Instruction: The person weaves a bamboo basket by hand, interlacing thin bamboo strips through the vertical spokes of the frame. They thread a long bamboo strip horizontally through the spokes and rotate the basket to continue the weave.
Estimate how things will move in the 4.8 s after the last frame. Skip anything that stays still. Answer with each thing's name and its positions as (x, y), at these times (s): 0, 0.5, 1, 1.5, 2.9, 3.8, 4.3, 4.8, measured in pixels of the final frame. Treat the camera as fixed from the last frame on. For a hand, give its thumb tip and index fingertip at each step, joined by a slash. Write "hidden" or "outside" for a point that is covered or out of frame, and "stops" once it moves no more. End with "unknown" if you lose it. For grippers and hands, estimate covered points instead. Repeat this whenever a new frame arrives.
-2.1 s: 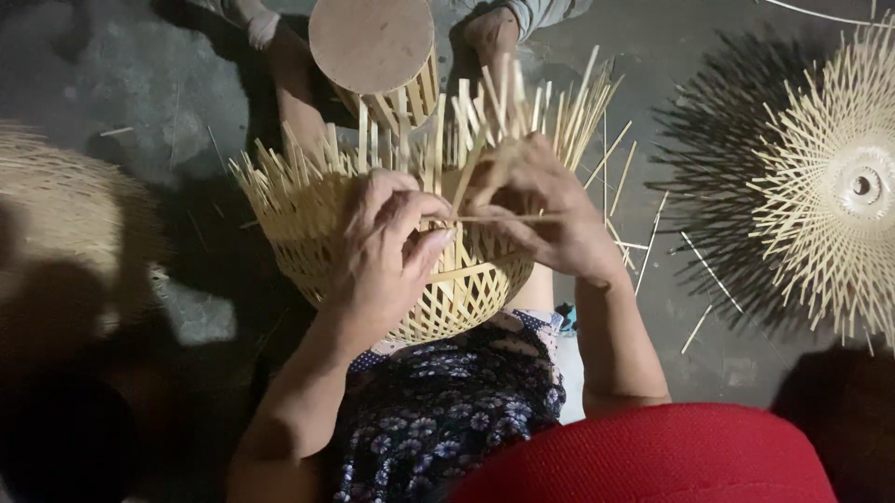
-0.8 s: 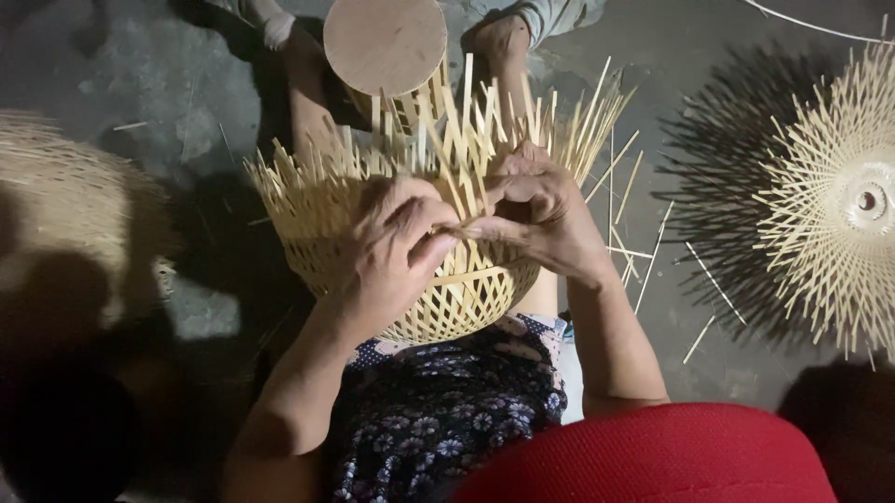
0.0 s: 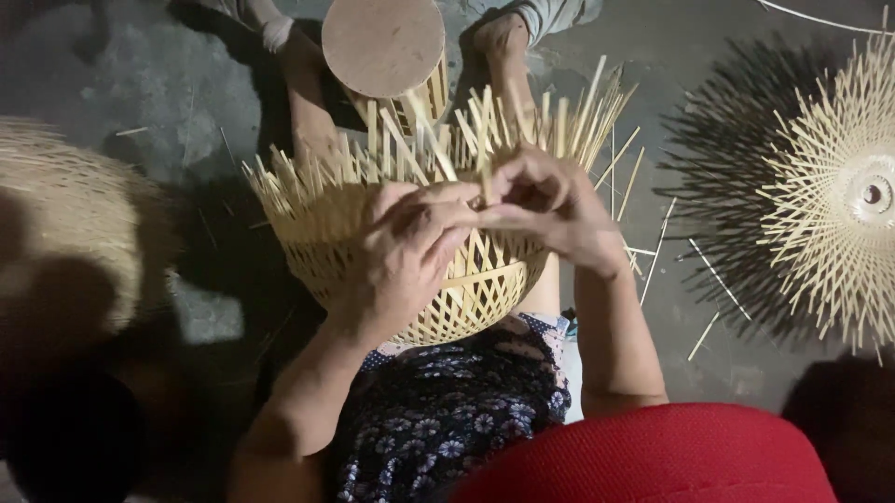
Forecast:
long thin bamboo strip: (538, 221) (558, 206) (574, 216) (528, 234) (478, 206) (485, 193) (482, 199) (463, 208)
left hand: (478, 234)/(476, 218) (478, 223)/(463, 188) (478, 229)/(472, 202) (464, 224)/(450, 212) (440, 221)/(428, 209) (475, 195)/(444, 184) (477, 185)/(452, 183) (413, 207)/(397, 193)
right hand: (486, 206)/(494, 191) (496, 213)/(498, 198) (489, 187)/(482, 170) (463, 212)/(457, 181) (462, 226)/(466, 213) (491, 194)/(499, 188) (489, 203)/(497, 193) (492, 207)/(502, 199)

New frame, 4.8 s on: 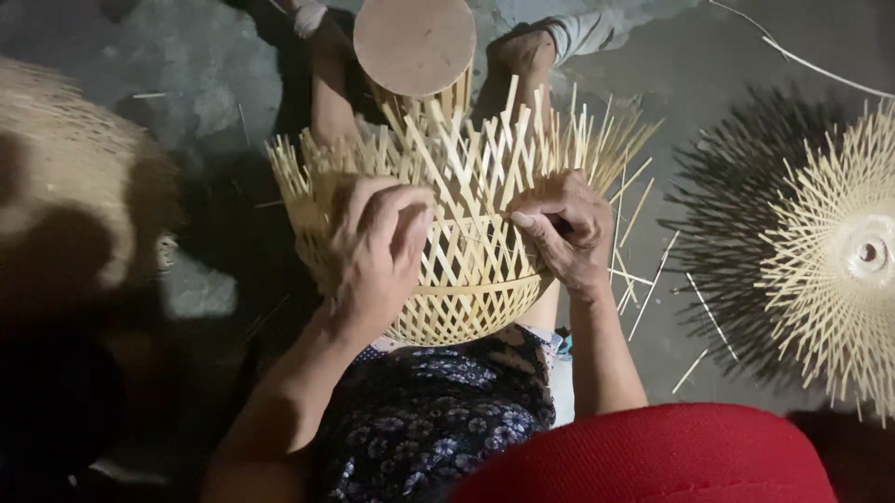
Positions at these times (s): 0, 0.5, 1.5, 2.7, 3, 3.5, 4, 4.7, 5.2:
unfinished woven bamboo basket: (447, 231) (446, 234) (446, 232) (387, 254) (449, 216) (474, 232) (452, 202) (438, 227) (428, 236)
long thin bamboo strip: (482, 218) (487, 218) (501, 211) hidden hidden hidden (530, 181) (509, 204) (502, 212)
left hand: (434, 211)/(422, 195) (445, 203)/(428, 209) (488, 205)/(480, 175) (401, 251)/(381, 226) (298, 246)/(326, 220) (322, 248)/(372, 233) (355, 284)/(285, 190) (354, 288)/(313, 196) (360, 290)/(316, 209)

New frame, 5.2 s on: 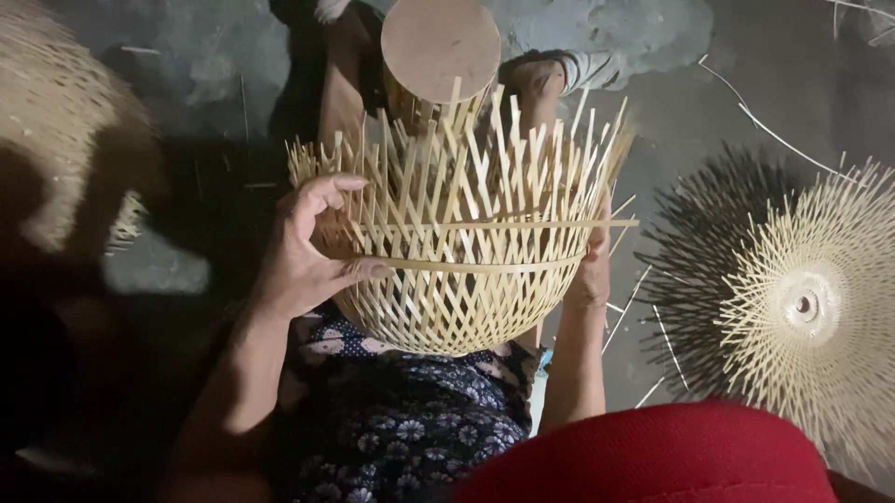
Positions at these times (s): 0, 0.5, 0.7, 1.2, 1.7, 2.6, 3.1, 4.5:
long thin bamboo strip: (531, 224) (551, 225) (543, 238) (527, 274) (538, 286) (526, 282) (562, 244) (533, 243)
left hand: (388, 276)/(358, 186) (415, 273)/(355, 180) (442, 277)/(416, 215) (467, 251)/(463, 239) (471, 249)/(463, 241) (481, 253)/(468, 243) (489, 241)/(489, 193) (501, 249)/(490, 185)
right hand: (592, 259)/(598, 186) (664, 242)/(665, 217) (604, 243)/(604, 238) (485, 240)/(493, 193) (487, 245)/(494, 221) (491, 250)/(494, 222) (530, 246)/(528, 231) (534, 243)/(540, 232)

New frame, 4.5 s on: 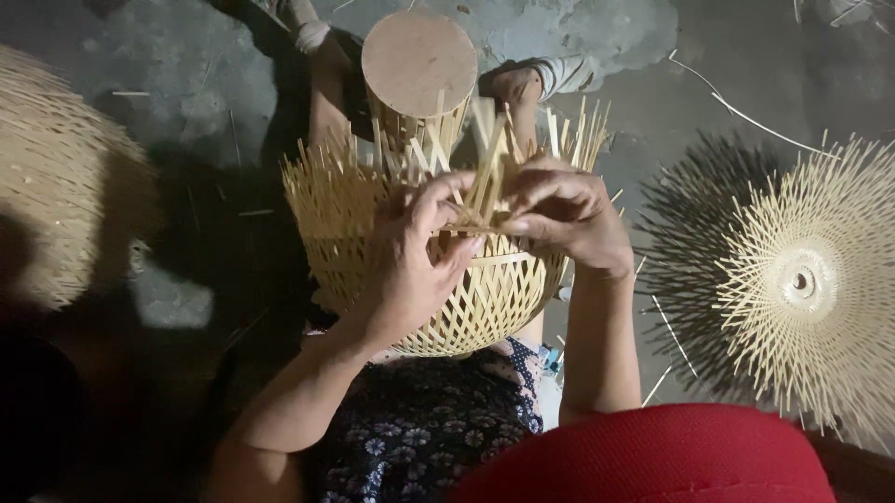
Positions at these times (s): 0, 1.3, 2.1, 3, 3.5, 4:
long thin bamboo strip: (510, 232) (531, 230) (532, 269) (482, 218) (484, 221) (469, 225)
left hand: (482, 241)/(461, 180) (452, 245)/(435, 220) (451, 245)/(430, 235) (452, 212)/(436, 215) (468, 212)/(439, 208) (411, 203)/(399, 190)
right hand: (510, 232)/(515, 221) (506, 223)/(465, 175) (477, 245)/(475, 139) (507, 214)/(521, 210) (497, 227)/(502, 215) (497, 233)/(504, 223)

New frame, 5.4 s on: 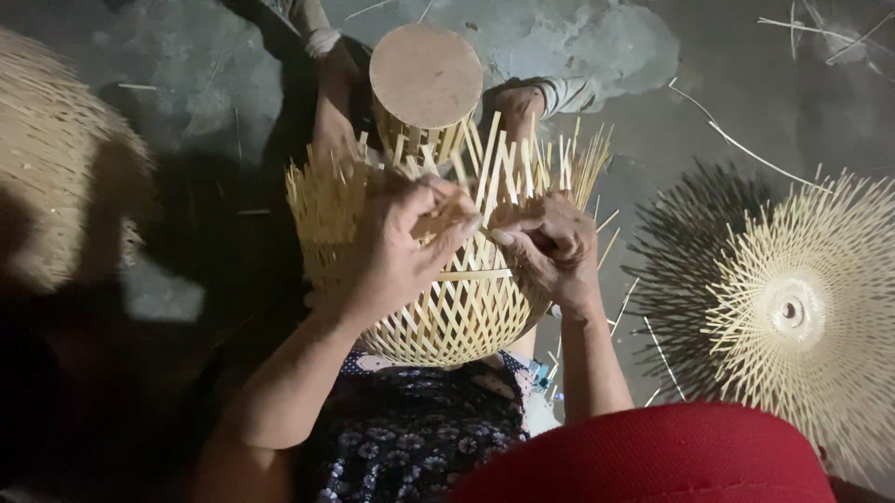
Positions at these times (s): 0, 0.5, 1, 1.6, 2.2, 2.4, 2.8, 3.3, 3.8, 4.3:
long thin bamboo strip: (489, 233) (537, 233) (542, 244) (539, 243) (537, 236) (541, 239) (539, 235) (546, 241) (547, 236) (531, 244)
left hand: (474, 223)/(464, 196) (488, 248)/(484, 226) (486, 250)/(485, 233) (487, 249)/(486, 231) (481, 249)/(483, 216) (483, 247)/(485, 226) (483, 251)/(483, 220) (493, 250)/(489, 224) (502, 251)/(492, 231) (495, 248)/(487, 234)
right hand: (496, 241)/(505, 232) (557, 241)/(571, 219) (502, 231)/(518, 210) (509, 226)/(511, 203) (517, 237)/(518, 212) (510, 232)/(506, 213) (523, 251)/(521, 230) (529, 223)/(520, 208) (538, 220)/(529, 208) (519, 236)/(512, 201)

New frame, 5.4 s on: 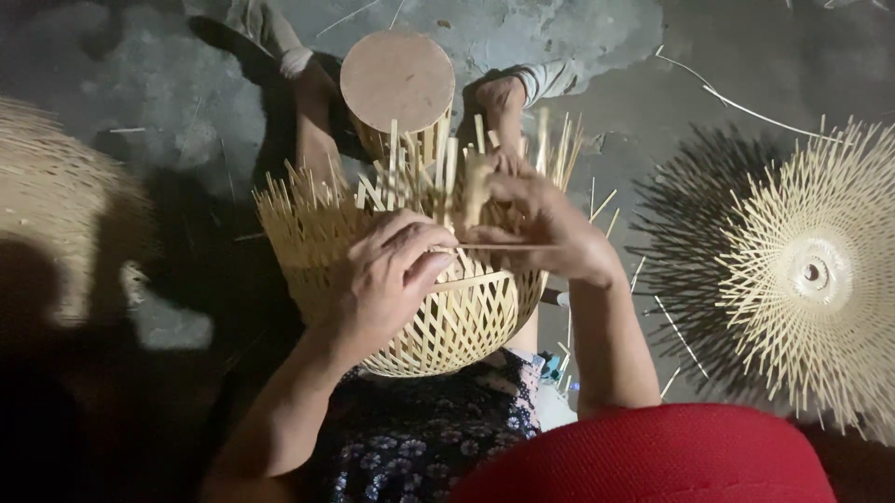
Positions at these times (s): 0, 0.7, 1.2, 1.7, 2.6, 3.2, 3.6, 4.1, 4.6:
long thin bamboo strip: (506, 247) (511, 242) (509, 233) (502, 229) (500, 241) (514, 234) (524, 238) (523, 242) (500, 217)
left hand: (451, 253)/(442, 244) (454, 258)/(439, 228) (448, 259)/(434, 232) (442, 261)/(437, 227) (460, 262)/(452, 229) (471, 248)/(453, 236) (468, 248)/(450, 240) (464, 248)/(449, 242) (459, 237)/(442, 229)
right hand: (469, 237)/(465, 211) (465, 234)/(459, 197) (463, 233)/(481, 219) (465, 202)/(480, 184) (480, 248)/(479, 223) (482, 225)/(487, 198) (473, 224)/(491, 201) (479, 231)/(472, 196) (481, 239)/(482, 221)

